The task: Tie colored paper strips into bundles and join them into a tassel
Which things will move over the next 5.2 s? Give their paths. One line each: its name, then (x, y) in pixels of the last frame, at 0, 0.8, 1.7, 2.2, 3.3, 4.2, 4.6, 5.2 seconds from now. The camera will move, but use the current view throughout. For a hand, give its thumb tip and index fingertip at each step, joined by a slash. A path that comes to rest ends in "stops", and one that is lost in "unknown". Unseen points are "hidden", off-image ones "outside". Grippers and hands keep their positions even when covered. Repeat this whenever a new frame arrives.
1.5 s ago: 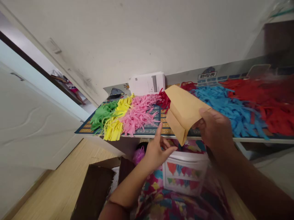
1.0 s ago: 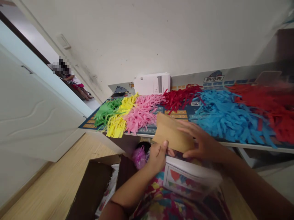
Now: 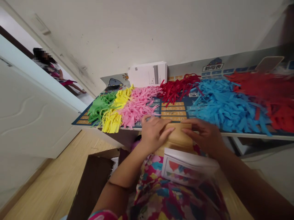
tan glossy paper sheet: (177, 136) (178, 132) (165, 121) (154, 141) (166, 95) stops
clear packet with printed tassel card: (187, 167) (187, 167) (182, 157) (184, 158) (191, 165) (187, 153) (184, 157) (185, 153)
left hand: (174, 128)/(170, 122) (176, 119)/(171, 128) (191, 144)/(189, 134) (172, 127)/(174, 119) (188, 159)/(192, 150) (173, 154)/(180, 151) (173, 155)/(179, 152) (175, 159)/(181, 156)
right hand: (183, 128)/(180, 123) (189, 124)/(185, 123) (195, 147)/(211, 131) (197, 146)/(216, 130) unknown

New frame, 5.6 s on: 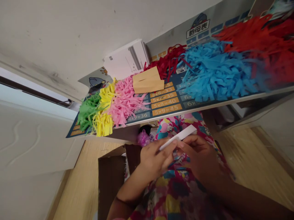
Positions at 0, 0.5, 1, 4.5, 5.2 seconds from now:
tan glossy paper sheet: (148, 81) (148, 81) (148, 81) outside (140, 88)
left hand: (170, 151)/(176, 143) (170, 149)/(176, 142) (174, 151)/(179, 144) (143, 131)/(144, 129) (123, 126)/(134, 124)
right hand: (177, 142)/(183, 146) (179, 142)/(187, 144) (179, 145)/(186, 146) (191, 12)/(192, 20) (143, 120)/(146, 125)

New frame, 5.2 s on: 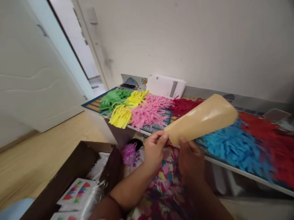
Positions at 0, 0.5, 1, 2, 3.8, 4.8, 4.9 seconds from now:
tan glossy paper sheet: (202, 120) (186, 123) (168, 172) (153, 157) (160, 174) (162, 176) (161, 176)
left hand: (167, 133)/(168, 136) (149, 132)/(151, 135) (133, 152)/(131, 154) (126, 167)/(125, 153) (151, 161)/(149, 161) (164, 161)/(160, 167) (163, 162)/(161, 167)
right hand: (179, 138)/(174, 142) (162, 141)/(158, 141) (201, 141)/(169, 136) (176, 152)/(171, 149) (184, 166)/(182, 169) (171, 165)/(170, 172) (171, 166)/(170, 172)

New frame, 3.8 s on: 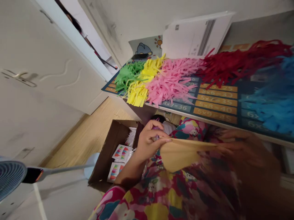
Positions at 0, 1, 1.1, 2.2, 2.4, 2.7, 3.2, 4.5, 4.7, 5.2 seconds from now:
tan glossy paper sheet: (184, 152) (186, 154) (186, 154) (187, 153) (188, 156) (188, 151) (189, 152) (193, 149) (194, 149) (198, 149)
left hand: (172, 139)/(170, 138) (189, 139)/(185, 144) (188, 140)/(185, 145) (188, 140)/(188, 144) (194, 145)/(193, 143) (192, 141)/(192, 142) (192, 141)/(194, 140) (187, 141)/(192, 138) (188, 141)/(193, 138) (179, 136)/(181, 134)
right hand: (218, 145)/(214, 147) (199, 143)/(196, 149) (199, 144)/(197, 150) (201, 147)/(198, 151) (201, 146)/(197, 151) (197, 142)/(194, 145) (201, 142)/(197, 147) (206, 142)/(202, 146) (208, 143)/(203, 144) (212, 138)/(214, 140)

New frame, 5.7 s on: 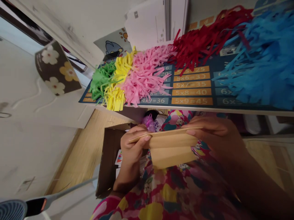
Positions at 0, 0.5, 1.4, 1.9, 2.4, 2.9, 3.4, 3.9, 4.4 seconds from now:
tan glossy paper sheet: (172, 147) (172, 148) (169, 152) (168, 148) (168, 155) (172, 154) (175, 155) (179, 155) (169, 154)
left hand: (150, 136)/(151, 133) (147, 137)/(148, 134) (151, 137)/(153, 135) (153, 138)/(154, 136) (158, 138)/(161, 135) (163, 138)/(164, 137) (162, 137)/(163, 137) (160, 135)/(162, 135) (164, 137)/(168, 138)
right hand: (185, 130)/(182, 129) (188, 126)/(181, 130) (180, 131)/(175, 133) (178, 129)/(175, 133) (177, 135)/(174, 129) (179, 133)/(173, 136) (187, 133)/(186, 126) (197, 128)/(195, 133) (187, 136)/(183, 128)

